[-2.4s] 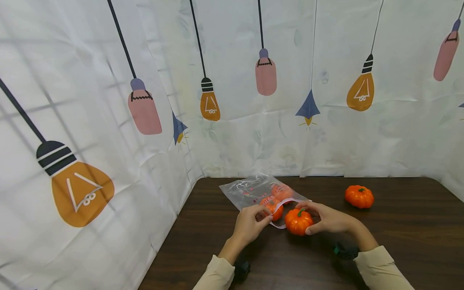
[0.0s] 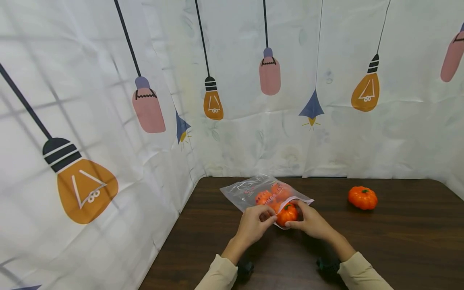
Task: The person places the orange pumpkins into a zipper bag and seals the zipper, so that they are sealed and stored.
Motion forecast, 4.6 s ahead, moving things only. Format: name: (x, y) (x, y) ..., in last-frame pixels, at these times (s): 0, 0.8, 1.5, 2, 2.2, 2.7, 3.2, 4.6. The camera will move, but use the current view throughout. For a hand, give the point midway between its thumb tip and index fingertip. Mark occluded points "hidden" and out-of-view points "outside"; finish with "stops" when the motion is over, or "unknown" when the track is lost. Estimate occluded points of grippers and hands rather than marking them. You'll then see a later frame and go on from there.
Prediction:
small orange pumpkin: (287, 215) (282, 213) (272, 207) stops
small orange pumpkin: (265, 200) (263, 199) (256, 195) stops
right hand: (281, 214) (279, 219) (277, 222) (286, 217) (293, 215) (317, 198) (343, 188) (358, 198)

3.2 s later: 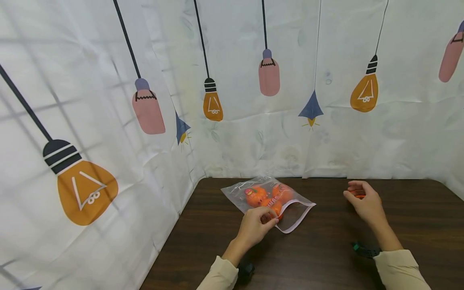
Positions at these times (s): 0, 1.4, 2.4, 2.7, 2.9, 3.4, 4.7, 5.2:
small orange pumpkin: (359, 194) (361, 199) (360, 201) (359, 201) (357, 202) (352, 198) (328, 194) (317, 202)
right hand: (343, 188) (358, 199) (357, 201) (356, 201) (354, 202) (347, 199) (325, 196) (314, 204)

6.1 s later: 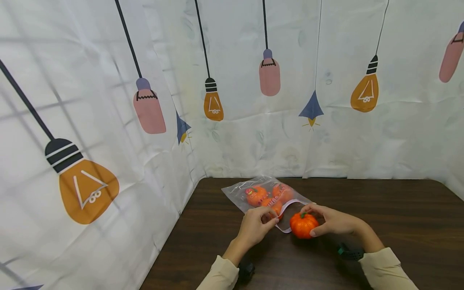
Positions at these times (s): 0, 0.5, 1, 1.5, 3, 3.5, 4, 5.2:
small orange pumpkin: (304, 225) (299, 220) (296, 214) (296, 211) (289, 199) stops
small orange pumpkin: (257, 196) (257, 196) (257, 196) (257, 196) (248, 197) (247, 199) (247, 198) (250, 201)
small orange pumpkin: (283, 193) (283, 193) (283, 193) (283, 193) (272, 189) stops
left hand: (272, 222) (272, 222) (272, 222) (272, 222) (273, 223) (275, 225) (277, 227) (282, 244)
right hand: (301, 225) (294, 220) (291, 214) (293, 214) (288, 217) (289, 217) (295, 212) (300, 209)

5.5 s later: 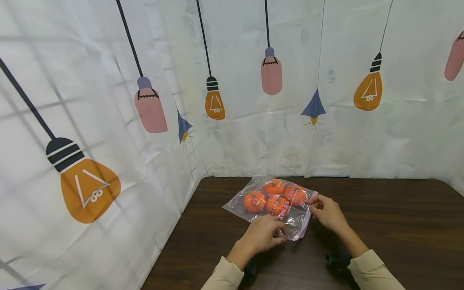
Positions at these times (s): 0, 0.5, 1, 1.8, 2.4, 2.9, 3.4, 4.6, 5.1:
left hand: (280, 242) (282, 240) (281, 238) (279, 246) (279, 237) (278, 230) (281, 232) (286, 231) (287, 233)
right hand: (305, 209) (303, 211) (301, 209) (300, 229) (297, 240) (296, 235) stops

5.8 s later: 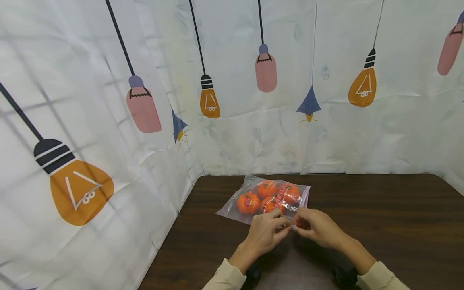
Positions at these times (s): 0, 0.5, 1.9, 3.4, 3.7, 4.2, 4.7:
clear plastic zipper bag: (267, 201) (266, 202) (266, 203) (273, 206) stops
small orange pumpkin: (274, 206) (273, 206) (274, 208) (280, 212) stops
small orange pumpkin: (289, 193) (289, 196) (290, 196) (297, 199) stops
small orange pumpkin: (249, 203) (249, 207) (249, 208) (255, 212) stops
left hand: (284, 230) (285, 230) (286, 232) (292, 240) (293, 240) (290, 247) (286, 249)
right hand: (289, 231) (294, 230) (293, 221) (306, 215) stops

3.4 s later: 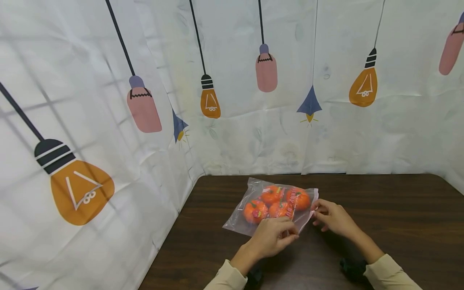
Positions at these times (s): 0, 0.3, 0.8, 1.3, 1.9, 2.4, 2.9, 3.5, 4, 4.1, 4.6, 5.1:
clear plastic zipper bag: (273, 206) (275, 206) (277, 207) (277, 207) (277, 207) (280, 207) (286, 208) (291, 209) (292, 208) (292, 208) (292, 207) (287, 205)
small orange pumpkin: (281, 212) (283, 212) (283, 213) (283, 213) (284, 213) (287, 213) (292, 214) (295, 214) (296, 213) (296, 213) (295, 212) (291, 209)
small orange pumpkin: (298, 199) (300, 199) (301, 199) (300, 199) (301, 200) (306, 201) (314, 203) (318, 206) (320, 205) (320, 205) (319, 204) (313, 200)
small orange pumpkin: (255, 212) (257, 211) (258, 210) (258, 210) (258, 209) (262, 207) (268, 204) (272, 202) (273, 202) (274, 202) (273, 201) (269, 200)
small orange pumpkin: (272, 194) (273, 194) (275, 194) (275, 195) (276, 194) (281, 193) (289, 194) (294, 193) (295, 192) (295, 192) (294, 192) (289, 189)
left hand: (292, 240) (293, 240) (290, 247) (287, 250) (285, 250) (284, 250) (284, 250) (282, 250) (285, 250) (285, 249) (290, 244) (287, 239)
right hand: (307, 216) (308, 215) (309, 215) (309, 217) (311, 215) (317, 211) (329, 206) (338, 204) (337, 203) (336, 203) (332, 203) (321, 207)

